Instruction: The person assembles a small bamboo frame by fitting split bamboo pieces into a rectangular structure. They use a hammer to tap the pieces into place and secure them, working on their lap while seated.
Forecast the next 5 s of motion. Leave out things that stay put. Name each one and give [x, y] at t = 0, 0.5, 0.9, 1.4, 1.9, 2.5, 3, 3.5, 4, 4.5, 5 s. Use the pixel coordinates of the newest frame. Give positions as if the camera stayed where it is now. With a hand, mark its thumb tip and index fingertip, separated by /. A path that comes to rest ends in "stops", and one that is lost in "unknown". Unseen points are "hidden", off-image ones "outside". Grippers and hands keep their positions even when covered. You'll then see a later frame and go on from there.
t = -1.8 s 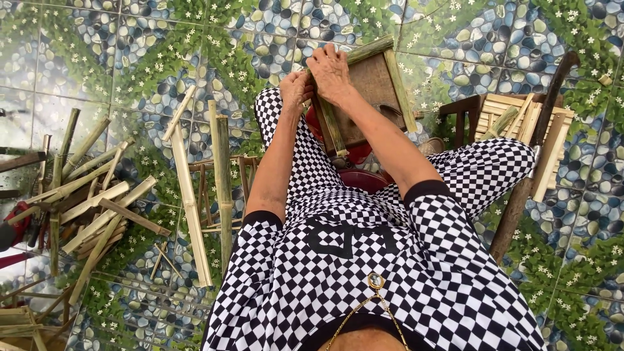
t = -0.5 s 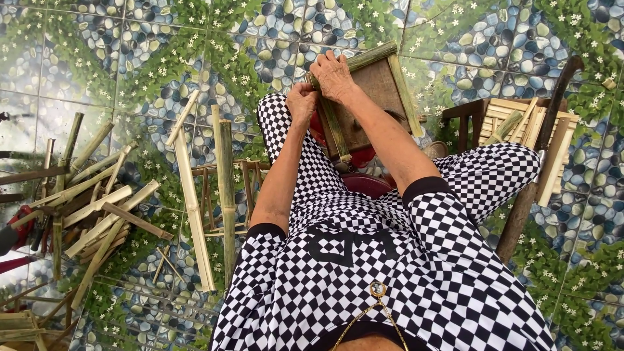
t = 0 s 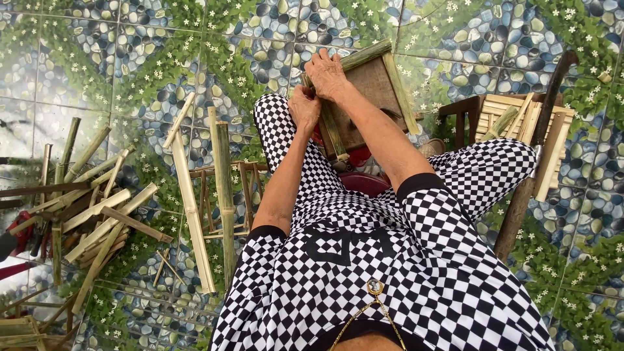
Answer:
left hand: [320, 91]/[312, 95] [326, 98]/[308, 95] [325, 101]/[310, 98] [325, 104]/[311, 100] [324, 106]/[312, 102] [303, 89]/[302, 82] [307, 75]/[307, 72] [305, 73]/[309, 84] [306, 76]/[308, 79] [309, 78]/[316, 73] [315, 78]/[318, 77]
right hand: [319, 82]/[313, 72] [321, 85]/[312, 73] [322, 80]/[314, 75] [320, 78]/[311, 72] [318, 77]/[312, 72] [316, 74]/[312, 73] [313, 74]/[315, 74] [312, 73]/[314, 75] [313, 70]/[312, 67] [320, 115]/[330, 101] [323, 108]/[333, 99]

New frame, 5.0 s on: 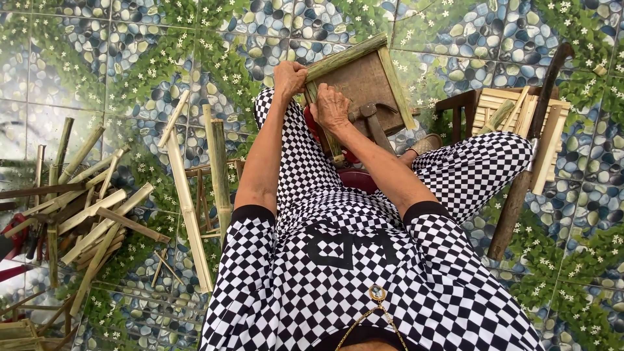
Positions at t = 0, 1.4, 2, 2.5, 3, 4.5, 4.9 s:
left hand: [305, 73]/[308, 72] [305, 82]/[304, 75] [300, 85]/[302, 76] [299, 93]/[301, 78] [304, 98]/[301, 78] [310, 91]/[305, 66] [309, 87]/[305, 67]

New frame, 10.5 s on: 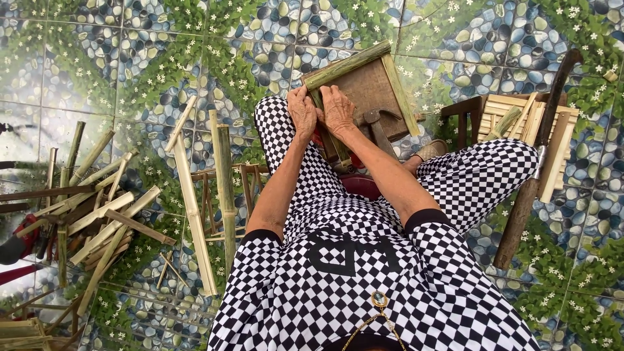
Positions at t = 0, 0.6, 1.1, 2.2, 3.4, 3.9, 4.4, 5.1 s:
left hand: [307, 98]/[308, 82] [314, 88]/[315, 77] [315, 88]/[313, 78] [319, 89]/[312, 77] [311, 95]/[310, 74] [313, 94]/[309, 72] [317, 93]/[311, 78] [317, 91]/[310, 75]

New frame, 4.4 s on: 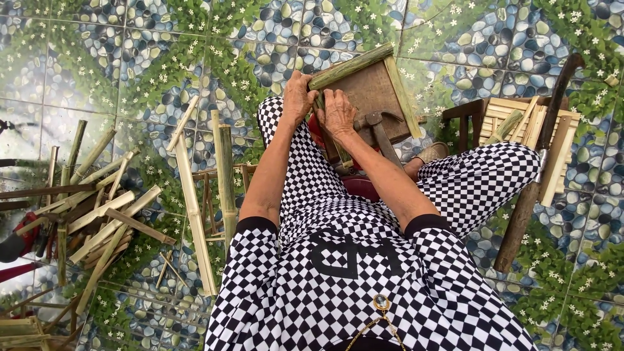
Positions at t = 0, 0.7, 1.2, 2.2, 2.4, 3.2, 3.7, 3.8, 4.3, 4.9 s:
claw hammer with wooden handle: [382, 137] [382, 137] [382, 137] [382, 137] [382, 137] [356, 114] [338, 106] [338, 105] [335, 103] [337, 100]
right hand: [321, 111]/[327, 94] [319, 109]/[326, 93] [319, 109]/[325, 92] [332, 115]/[336, 96] [377, 145]/[389, 133] [366, 140]/[368, 121] [353, 134]/[353, 108] stops

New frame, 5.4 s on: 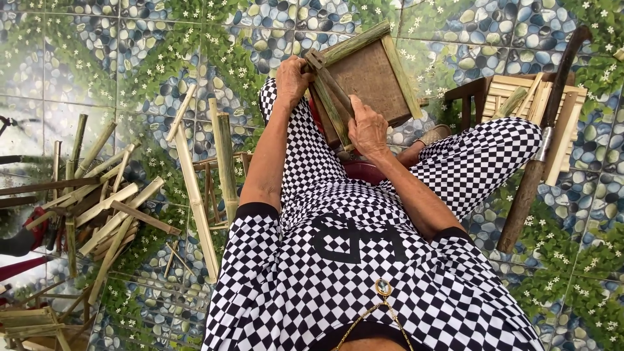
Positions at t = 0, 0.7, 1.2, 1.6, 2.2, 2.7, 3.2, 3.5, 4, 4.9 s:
claw hammer with wooden handle: [336, 91] [339, 89] [336, 84] [340, 89] [334, 95] [337, 95] [338, 92] [339, 88] [333, 85] [377, 120]
right hand: [355, 119]/[352, 94] [356, 119]/[355, 92] [351, 115]/[351, 89] [355, 118]/[353, 94] [354, 120]/[353, 95] [354, 122]/[355, 98] [355, 118]/[356, 93] [355, 118]/[354, 92] [349, 114]/[350, 90] [369, 145]/[372, 137]

